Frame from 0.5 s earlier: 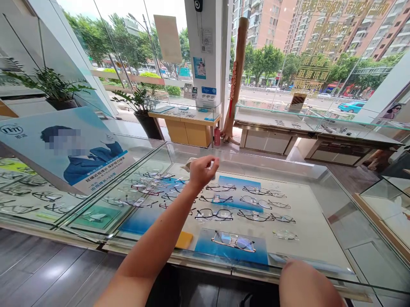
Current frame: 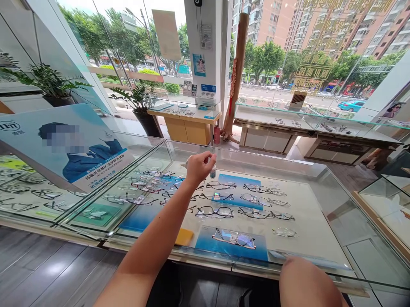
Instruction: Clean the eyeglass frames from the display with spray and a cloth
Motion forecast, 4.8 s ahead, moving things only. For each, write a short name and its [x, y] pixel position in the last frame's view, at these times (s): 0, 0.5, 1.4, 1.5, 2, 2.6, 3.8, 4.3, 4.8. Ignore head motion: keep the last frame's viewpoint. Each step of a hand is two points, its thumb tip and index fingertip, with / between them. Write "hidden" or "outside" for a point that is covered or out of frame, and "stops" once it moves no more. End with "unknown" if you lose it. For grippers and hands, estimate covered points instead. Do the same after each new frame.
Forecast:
black-rimmed eyeglasses: [214, 212] [214, 212] [217, 209] [218, 208] [233, 181] [239, 175] [233, 169] [242, 173] [243, 175]
left hand: [215, 156]/[211, 163] [222, 185]/[222, 185] [214, 212]/[216, 208] [214, 210]/[216, 208] [234, 185]/[228, 184] [242, 177]/[237, 178] [232, 168]/[231, 171] [239, 176]/[238, 177] [241, 178]/[239, 179]

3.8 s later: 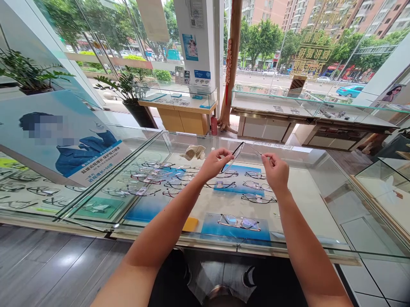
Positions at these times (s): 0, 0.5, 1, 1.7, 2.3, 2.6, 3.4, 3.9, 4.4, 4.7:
black-rimmed eyeglasses: [234, 156] [245, 160] [245, 161] [243, 155] [228, 152] [226, 150] [247, 161] [250, 160] stops
left hand: [233, 155]/[232, 159] [241, 163]/[240, 165] [243, 165]/[241, 167] [237, 157]/[235, 161] [228, 149]/[226, 150] [226, 147]/[224, 148] [245, 165]/[244, 166] [224, 153]/[219, 145] [215, 159]/[211, 152] [216, 155]/[215, 151]
right hand: [264, 156]/[263, 159] [251, 159]/[248, 161] [250, 160]/[250, 163] [250, 161]/[253, 165] [256, 159]/[257, 164] [250, 161]/[252, 169] [242, 169]/[240, 161] [247, 165]/[242, 161] stops

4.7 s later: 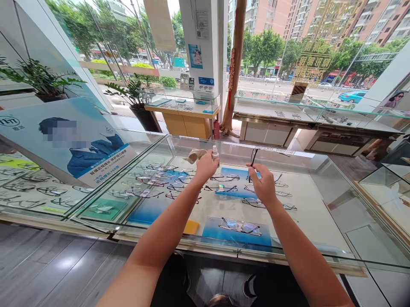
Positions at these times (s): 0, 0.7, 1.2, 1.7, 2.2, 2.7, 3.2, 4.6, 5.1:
black-rimmed eyeglasses: [252, 165] [249, 167] [244, 170] [253, 164] stops
small spray bottle: [215, 154] [228, 163] [234, 169] [239, 170] [238, 169] [180, 141] [177, 152] [179, 155] [179, 155]
beige cleaning cloth: [194, 156] [194, 156] [194, 156] [194, 156] [194, 156] [194, 156] [194, 156] [207, 144] [230, 167]
left hand: [218, 159]/[218, 155] [225, 148]/[233, 167] [237, 158]/[236, 170] [242, 162]/[239, 173] [239, 161]/[239, 172] [186, 144]/[185, 141] [181, 156]/[180, 154] [204, 149]/[204, 137] [231, 170]/[236, 150]
right hand: [251, 168]/[246, 166] [248, 169]/[242, 171] [244, 171]/[237, 176] [254, 164]/[245, 167] [255, 163]/[247, 166] stops

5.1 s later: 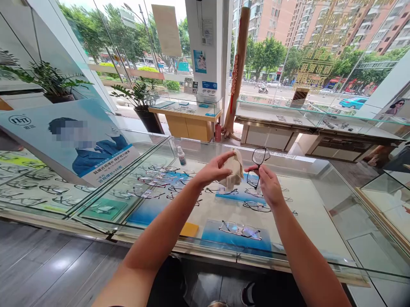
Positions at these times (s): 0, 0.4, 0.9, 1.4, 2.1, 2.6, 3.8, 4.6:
black-rimmed eyeglasses: [257, 167] [256, 168] [258, 166] [263, 166] [271, 163] [269, 163] [241, 180] [239, 179]
beige cleaning cloth: [232, 170] [237, 179] [240, 177] [243, 182] [246, 181] [236, 171] [235, 173] [239, 168]
left hand: [233, 173]/[237, 153] [235, 183]/[246, 160] [237, 181]/[240, 167] [233, 193]/[241, 184] [239, 184]/[239, 184] [228, 158]/[226, 163] [241, 163]/[233, 164] [243, 166]/[241, 170]
right hand: [259, 167]/[249, 169] [258, 169]/[248, 171] [260, 166]/[250, 170] [267, 165]/[257, 166] [275, 162]/[265, 162] [271, 162]/[263, 163] [242, 178]/[233, 184] [240, 178]/[230, 185]

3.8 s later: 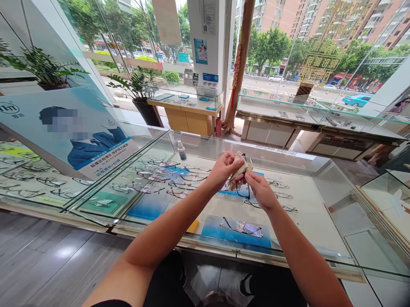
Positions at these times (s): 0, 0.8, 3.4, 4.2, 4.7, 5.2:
black-rimmed eyeglasses: [244, 177] [242, 176] [236, 164] [239, 168] [237, 170] [236, 172]
beige cleaning cloth: [238, 170] [243, 165] [240, 162] [239, 157] [239, 162] [240, 163]
left hand: [244, 160]/[235, 160] [247, 162]/[244, 167] [236, 153]/[238, 152] [238, 157]/[242, 153] [235, 152]/[239, 160] [236, 153]/[236, 163]
right hand: [245, 174]/[235, 181] [243, 175]/[233, 182] [296, 186]/[270, 179] [241, 168]/[238, 170] [238, 170]/[235, 170] [234, 173]/[233, 172]

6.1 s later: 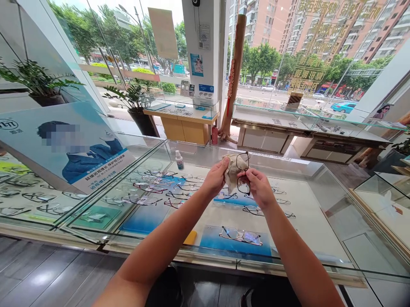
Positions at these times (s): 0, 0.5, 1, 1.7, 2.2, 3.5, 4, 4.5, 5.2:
black-rimmed eyeglasses: [243, 173] [251, 168] [250, 169] [248, 169] [250, 169] [249, 168] [245, 170] [247, 170] [253, 168]
beige cleaning cloth: [233, 172] [245, 184] [243, 187] [241, 182] [241, 185] [241, 185] [239, 184] [238, 181] [233, 175]
left hand: [230, 158]/[237, 162] [245, 173]/[251, 182] [248, 180]/[251, 182] [243, 170]/[247, 174] [249, 182]/[251, 174] [247, 183]/[252, 172] [242, 170]/[247, 173] [245, 172]/[247, 172] [227, 157]/[237, 159]
right hand: [247, 171]/[243, 176] [256, 166]/[252, 170] [253, 166]/[249, 170] [247, 171]/[243, 171] [251, 168]/[247, 170] [251, 167]/[247, 169] [247, 170]/[244, 169] [245, 172]/[243, 170] [257, 167]/[254, 170]

